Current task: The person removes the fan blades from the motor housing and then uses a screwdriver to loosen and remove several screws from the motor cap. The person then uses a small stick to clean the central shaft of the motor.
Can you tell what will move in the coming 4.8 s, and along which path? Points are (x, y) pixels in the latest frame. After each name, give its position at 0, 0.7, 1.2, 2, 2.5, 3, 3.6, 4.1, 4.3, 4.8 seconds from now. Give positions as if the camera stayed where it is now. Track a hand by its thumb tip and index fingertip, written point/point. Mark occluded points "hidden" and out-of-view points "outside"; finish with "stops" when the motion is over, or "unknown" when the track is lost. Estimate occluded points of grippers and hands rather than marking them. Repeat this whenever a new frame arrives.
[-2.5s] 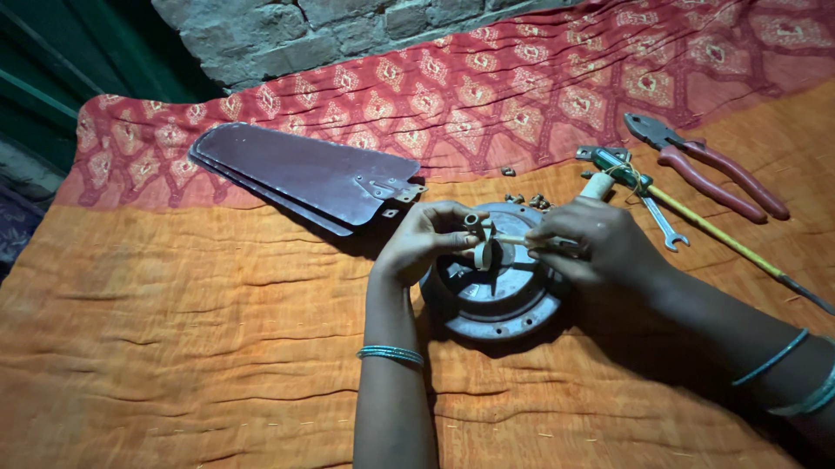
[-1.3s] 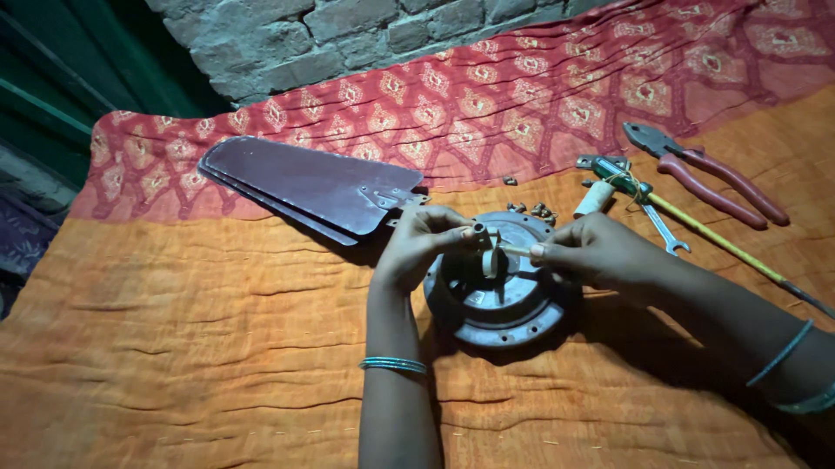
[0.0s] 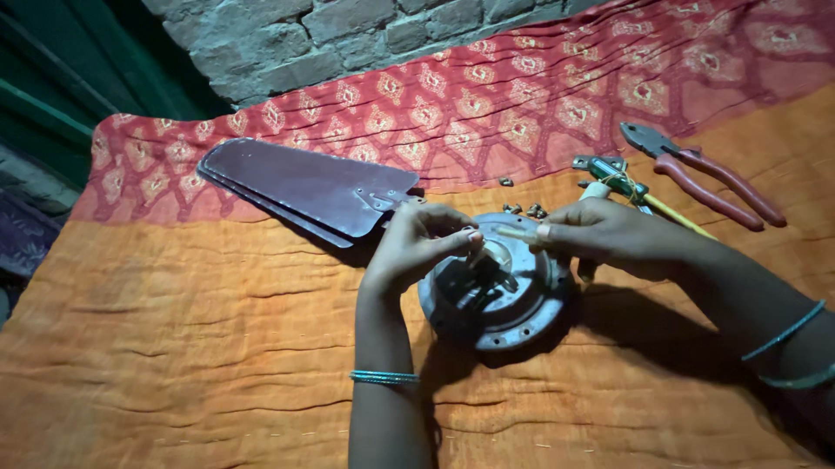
small wooden stick: (522, 234) (517, 264) (521, 243) (519, 249) (511, 246) stops
white plastic ring clamp: (478, 255) (470, 264) (487, 262) (482, 264) (482, 262) (496, 254) (478, 262) (477, 262) (477, 261) (485, 260)
left hand: (476, 237)/(477, 235) (471, 239)/(480, 225) (471, 239)/(476, 228) (471, 238)/(478, 226) (467, 234)/(473, 224) stops
right hand: (542, 235)/(538, 259) (539, 277)/(535, 270) (541, 258)/(543, 241) (538, 259)/(533, 253) (527, 253)/(538, 246) (525, 242)/(531, 237) (530, 249)/(525, 247) (529, 253)/(525, 238) (531, 255)/(530, 246) (527, 244)/(526, 233)

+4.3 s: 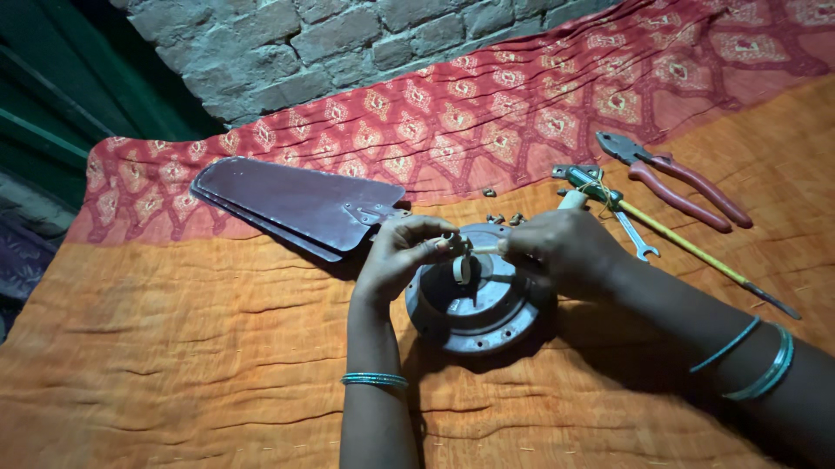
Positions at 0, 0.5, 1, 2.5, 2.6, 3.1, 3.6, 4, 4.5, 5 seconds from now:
small wooden stick: (492, 250) (493, 248) (495, 255) (494, 250) (494, 251) (496, 253) (494, 258) (475, 262) (488, 278) (496, 284)
white plastic ring clamp: (462, 268) (470, 267) (460, 271) (473, 265) (473, 266) (469, 270) (459, 275) (445, 272) stops
left hand: (444, 241)/(452, 231) (448, 246)/(455, 234) (446, 245)/(456, 233) (449, 250)/(454, 238) (449, 249)/(454, 239) (450, 249)/(454, 239) (447, 250)/(455, 241) (441, 244)/(454, 238) (449, 266)/(458, 248) (451, 271)/(456, 254)
right hand: (513, 261)/(511, 253) (508, 251)/(508, 240) (507, 251)/(508, 263) (510, 256)/(508, 242) (510, 257)/(506, 242) (508, 258)/(504, 261) (512, 266)/(508, 249) (503, 269)/(494, 267) (501, 278)/(498, 269) (515, 290)/(517, 282)

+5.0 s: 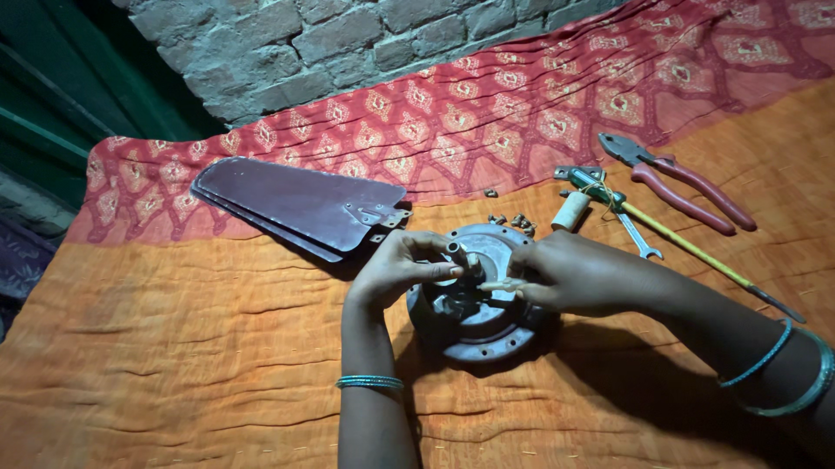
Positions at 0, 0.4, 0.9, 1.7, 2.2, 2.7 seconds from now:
small wooden stick: (500, 287) (497, 267) (503, 265) (502, 267) (504, 268) (500, 263)
left hand: (455, 273)/(460, 256) (457, 278)/(460, 260) (457, 298)/(465, 262) (460, 300)/(461, 268) stops
right hand: (519, 293)/(521, 285) (512, 275)/(509, 268) (520, 273)/(511, 258) (516, 273)/(511, 265) stops

